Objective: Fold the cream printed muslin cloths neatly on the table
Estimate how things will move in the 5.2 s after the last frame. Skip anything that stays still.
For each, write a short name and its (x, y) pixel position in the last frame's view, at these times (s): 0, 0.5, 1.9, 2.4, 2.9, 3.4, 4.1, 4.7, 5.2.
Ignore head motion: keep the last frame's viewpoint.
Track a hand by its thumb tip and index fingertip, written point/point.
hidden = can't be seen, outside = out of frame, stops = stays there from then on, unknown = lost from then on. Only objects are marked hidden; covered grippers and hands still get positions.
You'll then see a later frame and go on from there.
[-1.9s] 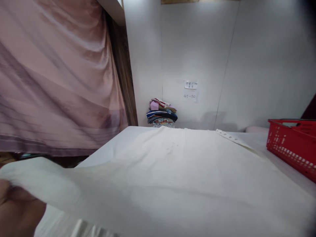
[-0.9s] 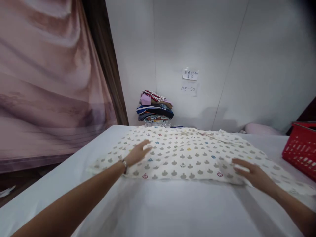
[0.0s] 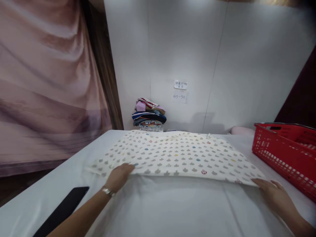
cream printed muslin cloth: (177, 155) (170, 188) (170, 179) (167, 178) (168, 180) (170, 184) (173, 182) stops
left hand: (125, 174)/(134, 170) (130, 203)/(136, 192) (203, 189)/(203, 185) (201, 199)/(199, 186) (203, 191)/(199, 183) (201, 200)/(197, 188) (200, 196)/(199, 199) (199, 197)/(199, 203) (200, 203)/(197, 201)
right hand: (261, 192)/(251, 185) (289, 222)/(277, 215) (228, 175)/(223, 175) (227, 159)/(227, 160) (229, 157)/(227, 161) (216, 200)/(214, 205) (215, 221)/(204, 217) (208, 219)/(201, 217) (207, 223)/(198, 215)

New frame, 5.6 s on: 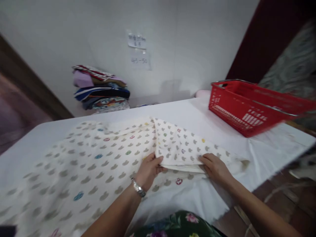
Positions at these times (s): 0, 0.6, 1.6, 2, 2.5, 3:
cream printed muslin cloth: (136, 161) (133, 154) (129, 161) (127, 159) (131, 158) (131, 158)
left hand: (165, 157)/(164, 154) (152, 156)/(149, 151) (145, 169)/(141, 158) (142, 168)/(140, 158) (140, 171)/(139, 159) (139, 173)/(138, 159)
right hand: (206, 164)/(199, 159) (247, 167)/(241, 163) (206, 178)/(201, 174) (209, 185)/(200, 181) (197, 190)/(190, 182) (173, 188)/(168, 184)

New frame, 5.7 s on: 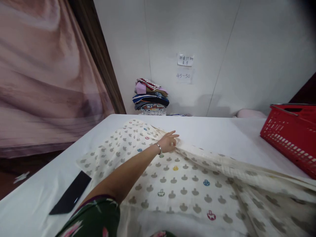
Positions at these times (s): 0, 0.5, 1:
left hand: (175, 149)/(174, 148) (174, 144)/(172, 143) (164, 145)/(161, 146)

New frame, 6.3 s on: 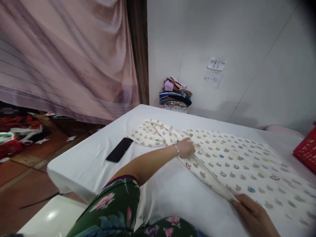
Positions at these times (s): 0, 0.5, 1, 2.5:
cream printed muslin cloth: (222, 160) (219, 157) (219, 160) (208, 158)
left hand: (188, 153)/(190, 154) (172, 161)/(175, 162) (169, 168)/(171, 165) (167, 181)/(165, 179)
right hand: (234, 203)/(231, 203) (234, 201)/(232, 199) (232, 201)/(230, 194) (178, 183)/(173, 182)

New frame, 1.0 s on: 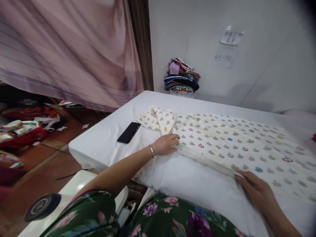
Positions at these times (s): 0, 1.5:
cream printed muslin cloth: (227, 142) (216, 139)
left hand: (176, 149)/(178, 146) (174, 159)/(172, 158)
right hand: (238, 178)/(235, 172) (184, 162)/(180, 160)

